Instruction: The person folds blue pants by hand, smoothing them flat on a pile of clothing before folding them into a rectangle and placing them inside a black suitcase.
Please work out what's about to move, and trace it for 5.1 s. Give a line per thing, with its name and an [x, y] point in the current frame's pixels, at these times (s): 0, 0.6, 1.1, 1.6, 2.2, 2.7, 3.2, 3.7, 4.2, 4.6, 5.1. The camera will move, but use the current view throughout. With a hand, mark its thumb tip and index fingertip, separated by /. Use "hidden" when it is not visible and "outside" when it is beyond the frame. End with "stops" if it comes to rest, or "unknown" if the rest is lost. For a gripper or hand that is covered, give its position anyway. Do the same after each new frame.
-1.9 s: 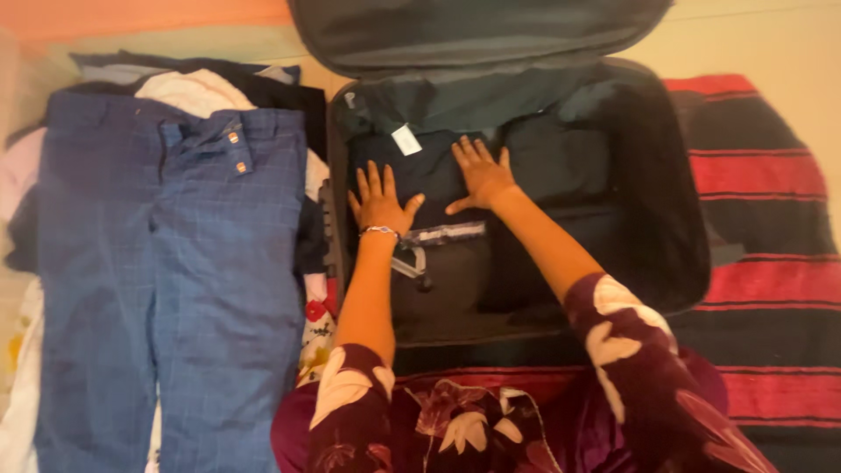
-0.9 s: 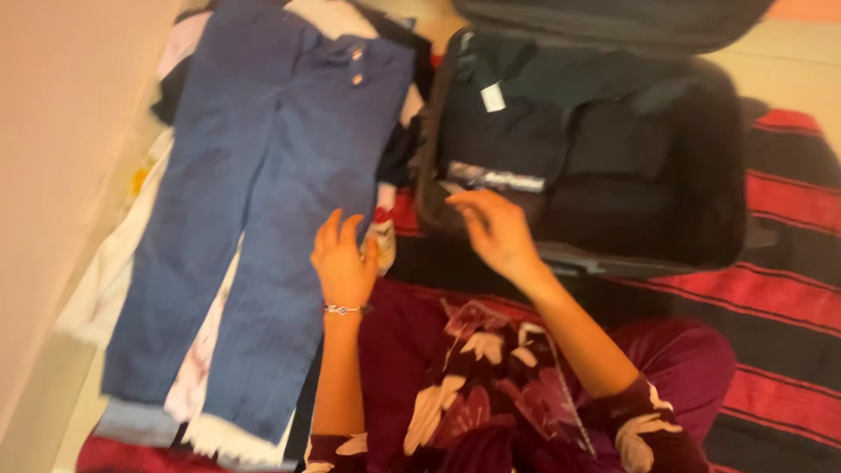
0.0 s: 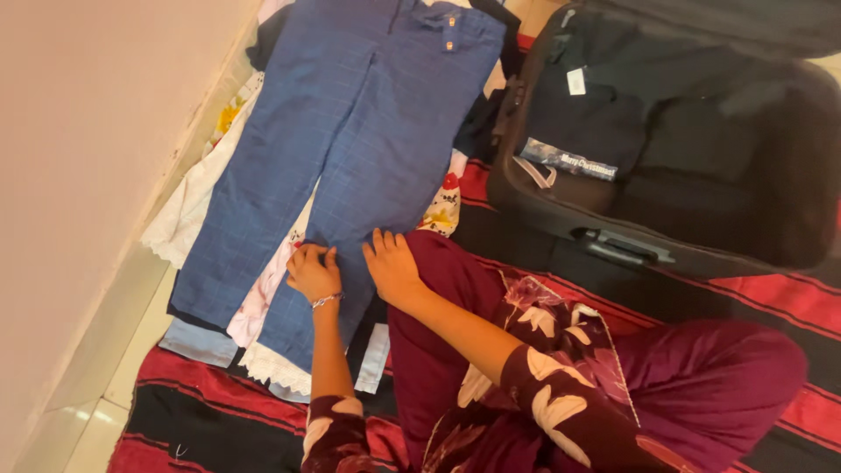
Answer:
blue checked pants: [339, 138] [335, 146] [326, 179] [316, 186] stops
left hand: [335, 250]/[325, 251] [309, 335]/[313, 324] [355, 253]/[330, 240] [371, 278]/[366, 261] [374, 217]/[360, 201] [372, 211]/[365, 204] [375, 213]/[368, 203] [374, 211]/[364, 204] [372, 213]/[364, 198] stops
right hand: [384, 279]/[368, 241] [372, 275]/[372, 256] [373, 272]/[369, 252] [374, 253]/[369, 238] [385, 183]/[377, 162] [379, 198]/[379, 189] [380, 200]/[382, 198] [374, 206]/[374, 201] [379, 197]/[382, 196] stops

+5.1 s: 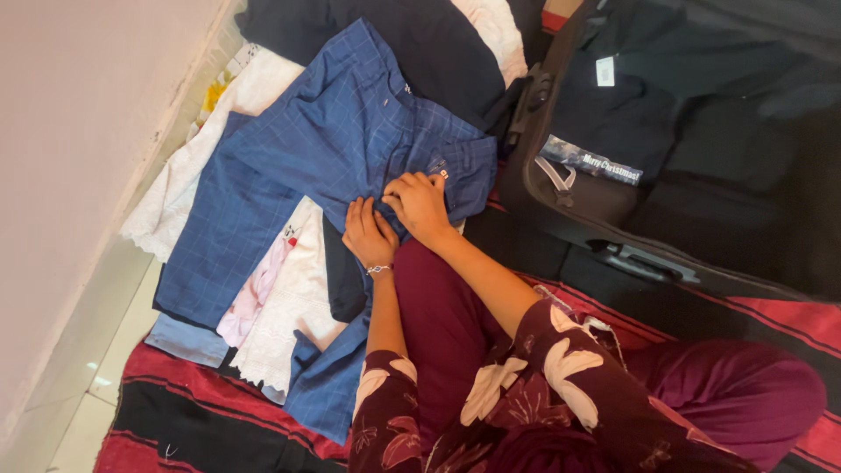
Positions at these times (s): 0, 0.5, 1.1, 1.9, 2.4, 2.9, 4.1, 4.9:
right hand: [385, 199]/[388, 195] [382, 198]/[385, 199] [384, 195]/[384, 195] [398, 182]/[398, 182] [397, 187]/[398, 185] [400, 184]/[401, 183] [418, 177]/[419, 173] [432, 170]/[433, 169]

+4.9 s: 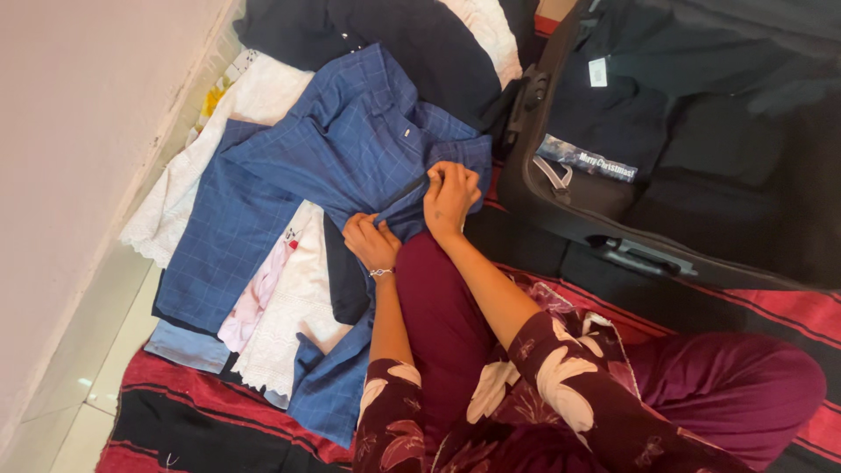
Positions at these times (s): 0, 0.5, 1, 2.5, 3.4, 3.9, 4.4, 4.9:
blue checked pants: [315, 179] [314, 179] [316, 180] [367, 222] [420, 259] [442, 257] stops
left hand: [383, 218]/[375, 216] [384, 220]/[375, 217] [370, 222]/[361, 221] [509, 236]/[498, 232] [572, 258]/[571, 261] [581, 278]/[582, 267] [596, 298]/[609, 288] [593, 295]/[602, 289]
right hand: [432, 172]/[433, 170] [436, 171]/[436, 169] [467, 168]/[471, 167] [560, 286]/[543, 276] [604, 287]/[600, 283] [606, 304]/[606, 299] [596, 302]/[610, 295] [592, 308]/[622, 308]

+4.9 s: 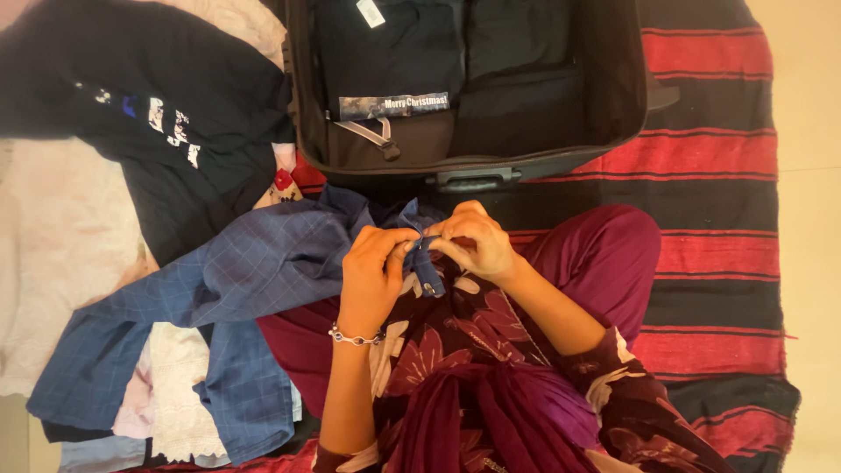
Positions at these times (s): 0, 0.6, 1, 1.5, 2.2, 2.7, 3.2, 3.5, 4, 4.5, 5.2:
left hand: [407, 241]/[412, 233] [406, 246]/[412, 238] [385, 257]/[377, 238] [353, 246]/[355, 240] [390, 262]/[386, 249] [406, 249]/[399, 239] [374, 250]/[377, 239] [391, 254]/[378, 239] [400, 236]/[394, 227] [403, 247]/[394, 243] [393, 235]/[374, 230]
right hand: [430, 248]/[449, 238] [433, 246]/[436, 241] [439, 236]/[438, 230] [441, 235]/[430, 233] [425, 252]/[418, 246] [427, 248]/[419, 242] [429, 239]/[423, 223] [444, 223]/[426, 212] [435, 238]/[428, 235] [440, 237]/[418, 230] [436, 246]/[433, 242]

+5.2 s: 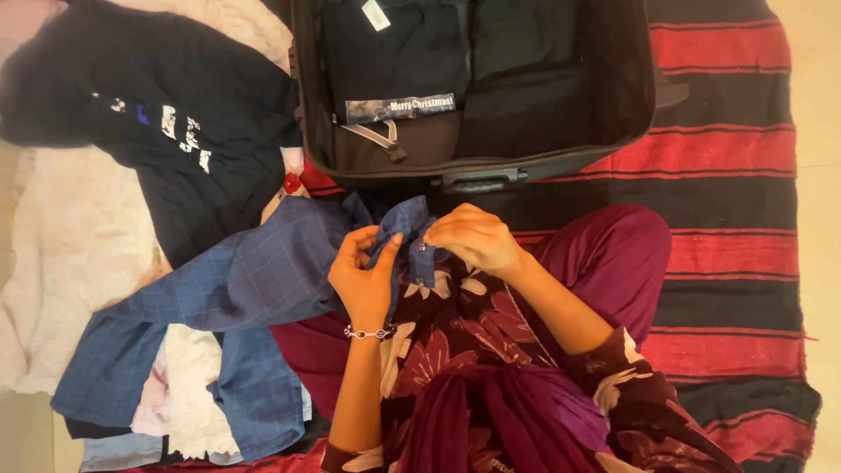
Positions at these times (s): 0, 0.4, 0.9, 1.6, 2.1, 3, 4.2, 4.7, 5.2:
blue checked pants: [260, 272] [261, 272] [261, 274] [264, 271] [261, 273] [253, 277] [44, 363] outside [60, 207]
left hand: [395, 234]/[377, 230] [402, 246]/[388, 236] [403, 250]/[406, 235] [410, 241]/[412, 237] [408, 249]/[410, 248] [338, 326]/[315, 310] outside outside unknown
right hand: [438, 245]/[434, 241] [431, 259]/[423, 260] [433, 245]/[433, 235] [432, 250]/[437, 240] [431, 241]/[441, 227] [439, 226]/[434, 221] [267, 230]/[261, 217] [30, 335]/[46, 343] [272, 49]/[276, 24]

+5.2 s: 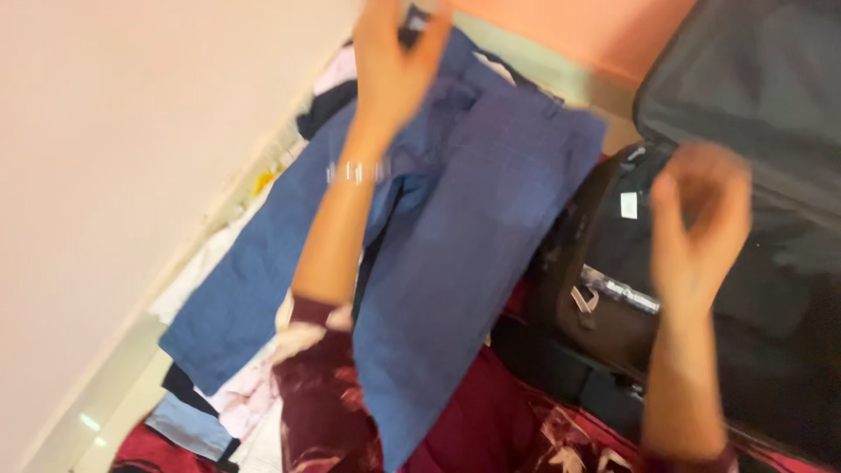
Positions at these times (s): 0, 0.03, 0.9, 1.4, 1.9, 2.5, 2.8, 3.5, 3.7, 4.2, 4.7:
blue checked pants: [401, 204] [401, 204] [391, 215] [399, 218] [398, 225] [391, 218] [384, 214] [379, 217] stops
right hand: [647, 189]/[672, 178] [635, 224]/[647, 224] [403, 423]/[387, 390] [399, 432]/[389, 409] [404, 427]/[396, 408] [399, 428]/[395, 410] [394, 424]/[391, 406] stops

